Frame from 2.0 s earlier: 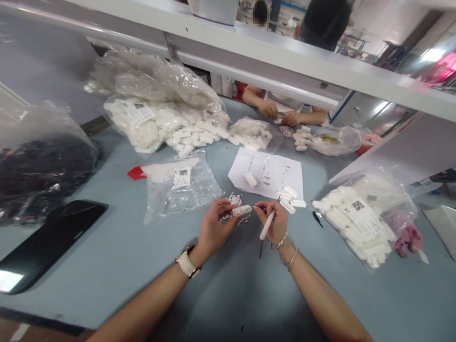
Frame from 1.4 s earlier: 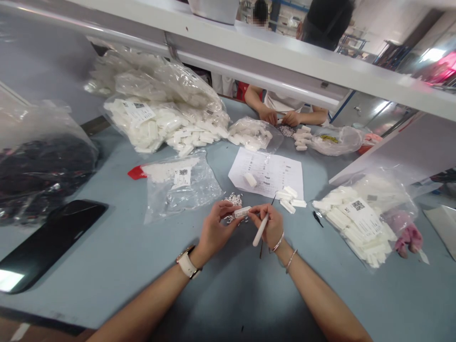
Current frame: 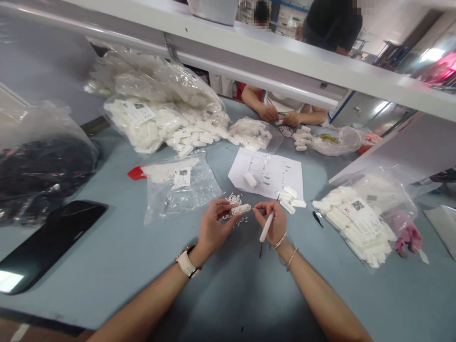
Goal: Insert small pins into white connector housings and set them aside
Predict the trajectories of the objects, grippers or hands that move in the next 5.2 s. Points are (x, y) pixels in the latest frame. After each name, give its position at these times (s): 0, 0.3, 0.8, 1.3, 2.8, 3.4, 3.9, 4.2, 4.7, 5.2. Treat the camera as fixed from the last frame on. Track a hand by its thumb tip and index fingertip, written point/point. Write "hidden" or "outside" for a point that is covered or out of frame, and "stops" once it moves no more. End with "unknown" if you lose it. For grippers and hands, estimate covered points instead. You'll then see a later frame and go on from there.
white-handled pin insertion tool: (268, 224) (266, 225) (266, 226) (272, 217) (271, 220) (270, 218) (273, 220) (270, 219) (268, 222) (253, 232)
left hand: (240, 213)/(228, 205) (242, 217)/(231, 207) (241, 217)/(231, 208) (243, 218)/(231, 208) (241, 216)/(230, 206) (241, 217)/(231, 207) (244, 217)/(237, 207) (243, 216)/(238, 209) (243, 216)/(240, 212) (236, 208)/(231, 205)
right hand: (255, 209)/(268, 216) (253, 211)/(265, 217) (252, 212)/(264, 218) (251, 212)/(264, 215) (253, 209)/(267, 213) (252, 210)/(265, 214) (253, 212)/(265, 215) (250, 213)/(263, 216) (248, 213)/(262, 217) (242, 219)/(250, 227)

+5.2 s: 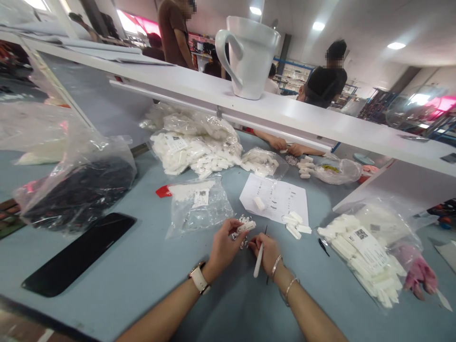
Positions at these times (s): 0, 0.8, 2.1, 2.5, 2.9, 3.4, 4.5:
white connector housing: (247, 227) (248, 230) (251, 235) (252, 236) (251, 234) (248, 230) (251, 235)
white-handled pin insertion tool: (260, 256) (266, 257) (270, 251) (275, 244) (273, 246) (268, 253) (273, 248)
left hand: (246, 230)/(241, 227) (247, 233)/(242, 227) (250, 239)/(245, 232) (250, 240)/(246, 233) (250, 238)/(243, 228) (248, 234)/(239, 226) (250, 239)/(245, 230)
right hand: (250, 242)/(257, 251) (262, 243)/(262, 252) (260, 237)/(271, 243) (259, 237)/(271, 240) (259, 236)/(270, 241) (257, 240)/(267, 247) (258, 238)/(272, 241)

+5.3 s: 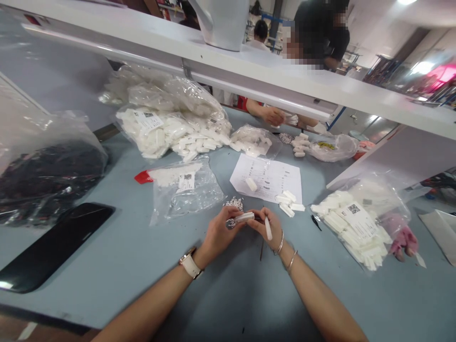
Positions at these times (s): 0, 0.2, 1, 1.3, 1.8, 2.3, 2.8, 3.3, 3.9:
white-handled pin insertion tool: (268, 227) (268, 228) (268, 228) (269, 227) (271, 225) (282, 224) (276, 220) (279, 208) (277, 209)
left hand: (245, 221)/(238, 212) (245, 223)/(240, 216) (246, 223)/(243, 217) (243, 221)/(244, 216) (245, 222)/(245, 216) (243, 222)/(244, 218) (246, 225)/(246, 222) stops
right hand: (249, 221)/(263, 221) (249, 220)/(263, 221) (251, 218)/(264, 222) (251, 217)/(264, 221) (253, 216)/(265, 220) (275, 205)/(271, 211) (262, 207)/(266, 211) (267, 210)/(263, 216) (264, 214)/(261, 217)

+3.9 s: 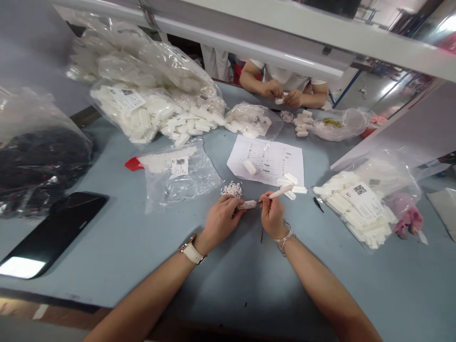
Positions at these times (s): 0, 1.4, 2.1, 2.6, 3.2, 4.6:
white-handled pin insertion tool: (278, 193) (276, 195) (270, 194) (261, 198) (274, 194) (273, 196)
right hand: (264, 197)/(261, 200) (262, 199)/(258, 199) (258, 199)/(255, 198) (252, 200)/(250, 200) (260, 197)/(257, 198) (260, 198)/(257, 198)

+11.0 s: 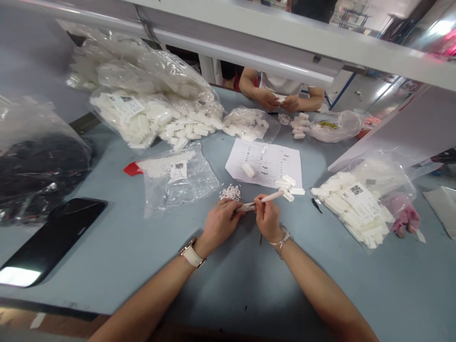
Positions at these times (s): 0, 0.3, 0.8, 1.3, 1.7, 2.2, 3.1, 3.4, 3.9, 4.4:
white-handled pin insertion tool: (271, 197) (269, 197) (262, 199) (268, 200) (261, 199) (272, 198) (268, 200) (270, 200) (265, 197) (270, 198)

